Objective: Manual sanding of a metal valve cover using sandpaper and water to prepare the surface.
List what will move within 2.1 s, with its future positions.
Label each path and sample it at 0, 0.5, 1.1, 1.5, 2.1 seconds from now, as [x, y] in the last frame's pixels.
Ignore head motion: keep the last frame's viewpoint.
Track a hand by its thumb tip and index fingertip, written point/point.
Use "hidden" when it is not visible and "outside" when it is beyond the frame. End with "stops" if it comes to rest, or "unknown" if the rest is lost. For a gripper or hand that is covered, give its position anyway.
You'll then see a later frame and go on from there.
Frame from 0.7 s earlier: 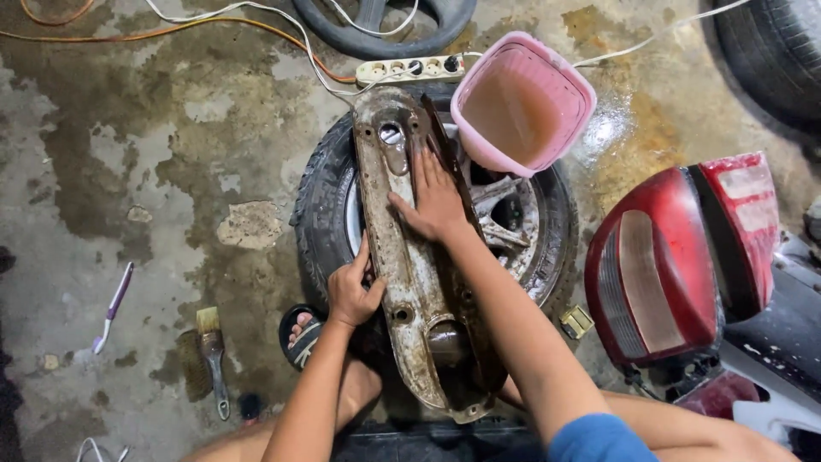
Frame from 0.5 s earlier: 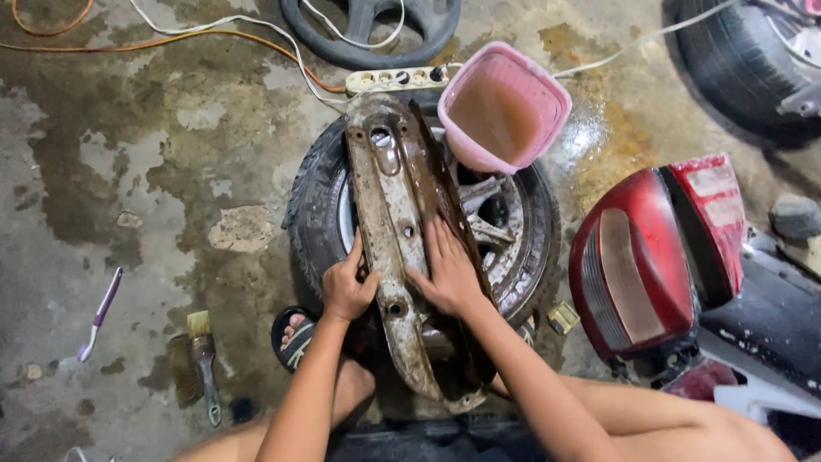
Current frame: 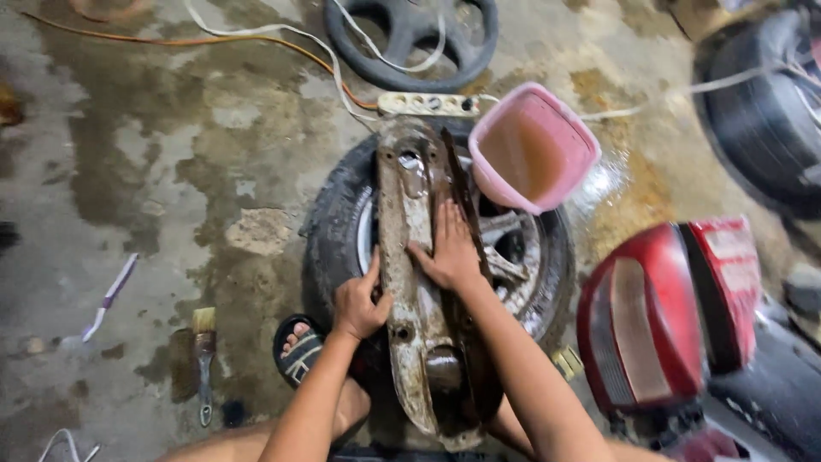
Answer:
small dark piece of sandpaper: [455, 227] [442, 205] [454, 228] [447, 201] [473, 312]
right hand: [408, 246]/[442, 206] [403, 221]/[430, 190] [405, 252]/[441, 208] [397, 219]/[433, 182] [422, 341]/[460, 294]

